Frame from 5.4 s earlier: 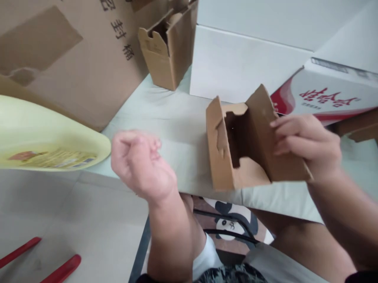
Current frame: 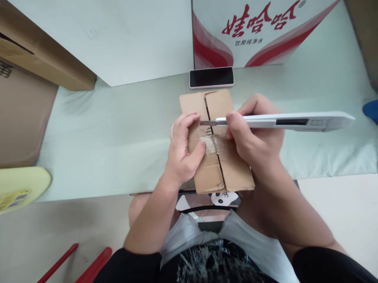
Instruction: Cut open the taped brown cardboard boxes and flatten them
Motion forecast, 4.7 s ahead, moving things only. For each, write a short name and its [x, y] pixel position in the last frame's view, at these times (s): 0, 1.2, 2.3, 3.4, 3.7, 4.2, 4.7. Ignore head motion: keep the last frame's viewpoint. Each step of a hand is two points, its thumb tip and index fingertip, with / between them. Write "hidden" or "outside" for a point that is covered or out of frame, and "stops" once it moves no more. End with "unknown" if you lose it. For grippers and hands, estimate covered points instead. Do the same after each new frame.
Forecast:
white utility knife: [281, 122] [249, 139] [245, 141] [252, 141] stops
left hand: [206, 144]/[201, 118] [206, 143]/[203, 122] [205, 143]/[203, 124] stops
right hand: [225, 112]/[236, 127] [219, 123]/[216, 121] [219, 126]/[216, 125] [221, 127]/[216, 124] [220, 129]/[215, 125] [221, 128]/[215, 125] [218, 125]/[217, 124]

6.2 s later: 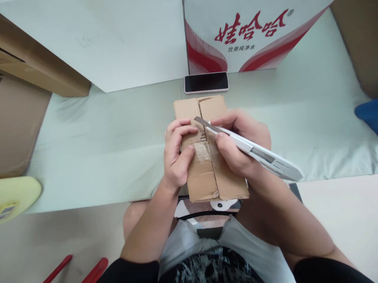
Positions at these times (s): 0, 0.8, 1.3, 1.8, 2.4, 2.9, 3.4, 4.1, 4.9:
small brown cardboard box: [209, 150] [209, 150] [209, 150] [210, 151] [187, 154] [181, 152] [183, 159] [163, 128] [168, 122]
white utility knife: [248, 148] [260, 147] [256, 147] [252, 150] [237, 124] [221, 129] [216, 127] stops
left hand: [195, 147]/[196, 134] [195, 146]/[196, 133] [194, 146]/[196, 133] [194, 147]/[197, 133] [147, 132]/[157, 139] [149, 132]/[152, 129] [160, 145]/[152, 127] [134, 131]/[118, 128] [141, 130]/[121, 126]
right hand: [216, 136]/[211, 132] [217, 136]/[209, 130] [219, 135]/[210, 131] [219, 133]/[214, 129] [231, 122]/[235, 105] [228, 133]/[217, 121] [211, 139]/[212, 129] [202, 165]/[198, 144] [228, 129]/[215, 131]

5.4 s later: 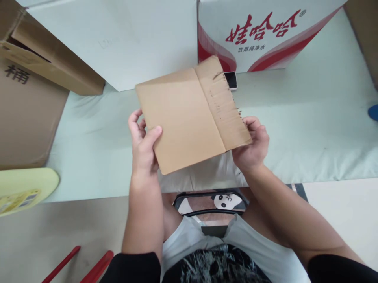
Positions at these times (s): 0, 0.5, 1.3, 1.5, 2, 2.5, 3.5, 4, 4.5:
small brown cardboard box: [190, 116] [175, 114] [178, 135] [167, 127] [168, 127] [168, 125] [174, 126] [179, 128] [182, 129]
left hand: [161, 128]/[139, 114] [140, 123]/[141, 123] [159, 158]/[129, 120] [150, 147]/[115, 115] [157, 146]/[125, 116] [152, 138]/[124, 113] [161, 142]/[133, 115] [165, 139]/[143, 115] [169, 140]/[148, 115]
right hand: [259, 124]/[238, 129] [226, 146]/[213, 136] [209, 151]/[205, 148] [219, 138]/[218, 142] [218, 141]/[218, 135] [214, 137]/[214, 136] [202, 152]/[197, 139] [203, 145]/[205, 137] [205, 142]/[208, 138]

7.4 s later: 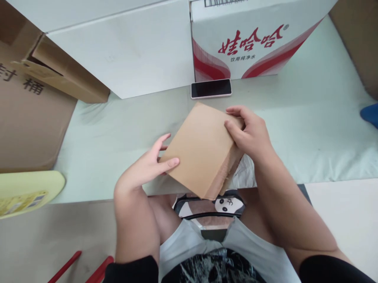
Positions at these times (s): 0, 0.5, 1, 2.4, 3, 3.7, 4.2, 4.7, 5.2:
small brown cardboard box: [203, 151] [196, 140] [196, 141] [202, 144] [202, 144] [203, 144] [210, 147] stops
white utility knife: hidden hidden [238, 120] [265, 113] [261, 128] [279, 135] [246, 150] [244, 147] [238, 151]
left hand: [178, 156]/[169, 133] [167, 134]/[153, 121] [167, 134]/[154, 120] [175, 134]/[162, 120] [174, 134]/[162, 120] [177, 133]/[165, 122] [185, 135]/[174, 122] stops
right hand: [226, 124]/[224, 113] [226, 125]/[222, 115] [228, 131]/[225, 129] [261, 104]/[264, 94] [264, 107]/[256, 110] [248, 118]/[231, 131] [212, 145]/[210, 140] [209, 145]/[206, 140] [206, 147]/[201, 145]

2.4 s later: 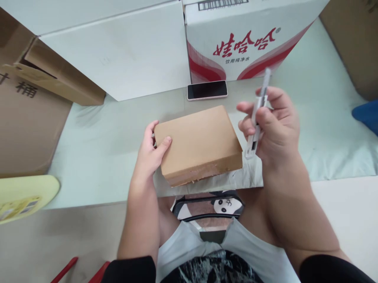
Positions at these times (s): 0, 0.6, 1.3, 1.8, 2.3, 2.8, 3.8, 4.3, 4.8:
small brown cardboard box: [198, 145] [198, 146] [199, 146] [206, 148] stops
white utility knife: [258, 115] [255, 130] [271, 137] [241, 151] [239, 149] [233, 152] [252, 149] [279, 128] [301, 127]
left hand: [171, 137]/[158, 122] [170, 136]/[159, 123] [173, 136]/[162, 124] [181, 138]/[170, 124] [180, 137]/[170, 125] [179, 137]/[170, 125] [179, 136]/[170, 125] [179, 136]/[171, 125] [177, 138]/[169, 124]
right hand: [254, 107]/[257, 97] [256, 109]/[249, 112] [240, 121]/[225, 133] [207, 147]/[206, 142] [205, 147]/[202, 142] [202, 149]/[197, 147] [216, 143]/[215, 139] [234, 114]/[230, 114] unknown

